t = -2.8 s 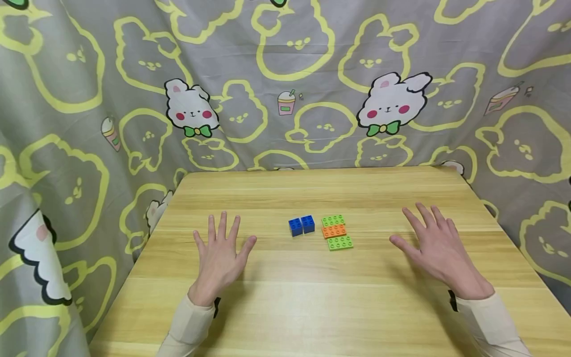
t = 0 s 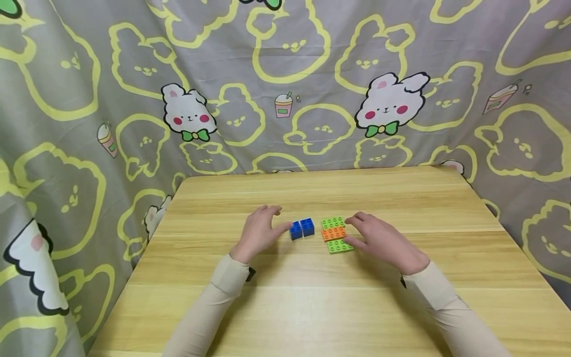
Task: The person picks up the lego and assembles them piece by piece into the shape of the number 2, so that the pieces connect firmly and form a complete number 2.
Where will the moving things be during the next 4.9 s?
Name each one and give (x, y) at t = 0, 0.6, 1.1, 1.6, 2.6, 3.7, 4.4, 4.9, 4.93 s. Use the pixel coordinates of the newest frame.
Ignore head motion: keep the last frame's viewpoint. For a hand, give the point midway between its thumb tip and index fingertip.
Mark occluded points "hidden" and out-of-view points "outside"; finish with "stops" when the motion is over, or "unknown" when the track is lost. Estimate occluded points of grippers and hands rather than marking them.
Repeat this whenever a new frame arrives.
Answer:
left hand: (287, 217) (290, 226) (292, 228) (295, 229) (295, 232) (296, 236) (299, 239) stops
right hand: (347, 233) (348, 241) (346, 244) (346, 246) stops

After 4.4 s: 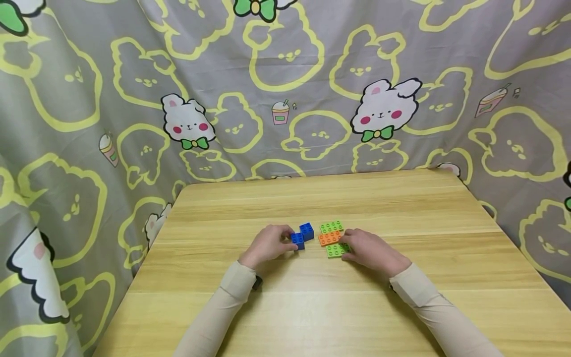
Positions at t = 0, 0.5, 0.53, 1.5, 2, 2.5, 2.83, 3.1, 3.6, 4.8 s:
blue square lego brick: (298, 241) (298, 244) (298, 244) (301, 246) (304, 246) (307, 246) (309, 245) (312, 247) (318, 251) (322, 255)
green flat lego plate: (338, 251) (338, 251) (338, 251) (337, 246) (336, 248) (332, 253) (328, 255) (327, 259) (329, 260) (333, 259)
left hand: (297, 243) (296, 245) (297, 245) (300, 248) (303, 248) (307, 247) (309, 247) (312, 249) (318, 253) (321, 258)
right hand: (341, 253) (342, 253) (342, 253) (342, 249) (340, 251) (336, 254) (333, 258) (331, 262) stops

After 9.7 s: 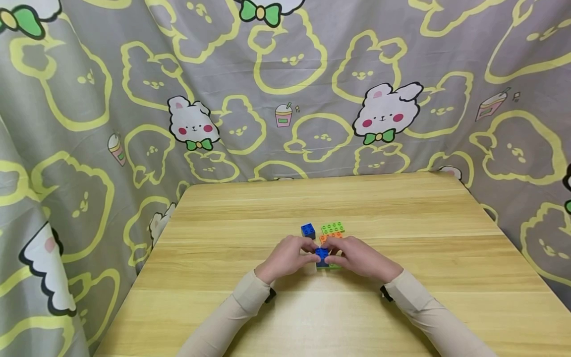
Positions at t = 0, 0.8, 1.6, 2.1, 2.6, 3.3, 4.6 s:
right hand: (323, 259) (324, 259) (324, 260) (324, 260) (325, 261) (327, 253) (339, 246)

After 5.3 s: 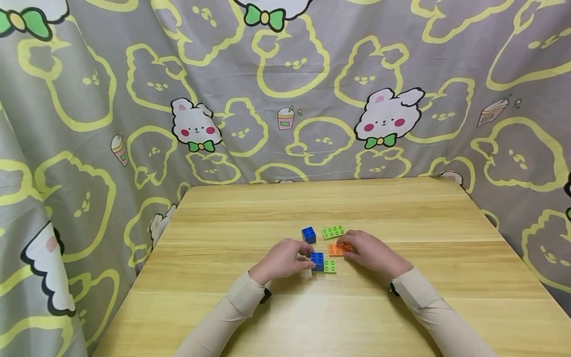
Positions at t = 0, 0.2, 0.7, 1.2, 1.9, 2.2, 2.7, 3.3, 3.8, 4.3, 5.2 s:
orange flat lego plate: (338, 250) (339, 250) (340, 249) (340, 246) (339, 243) (337, 242) (333, 243) (330, 247) (326, 251) (324, 255) (323, 256)
left hand: (316, 263) (316, 263) (317, 262) (318, 262) (317, 256) (316, 251) (317, 246) (320, 247) (319, 253) (318, 259) (318, 260)
right hand: (340, 251) (340, 251) (342, 253) (341, 249) (341, 245) (339, 245) (335, 247) (331, 252) (329, 257) (326, 262) (325, 262)

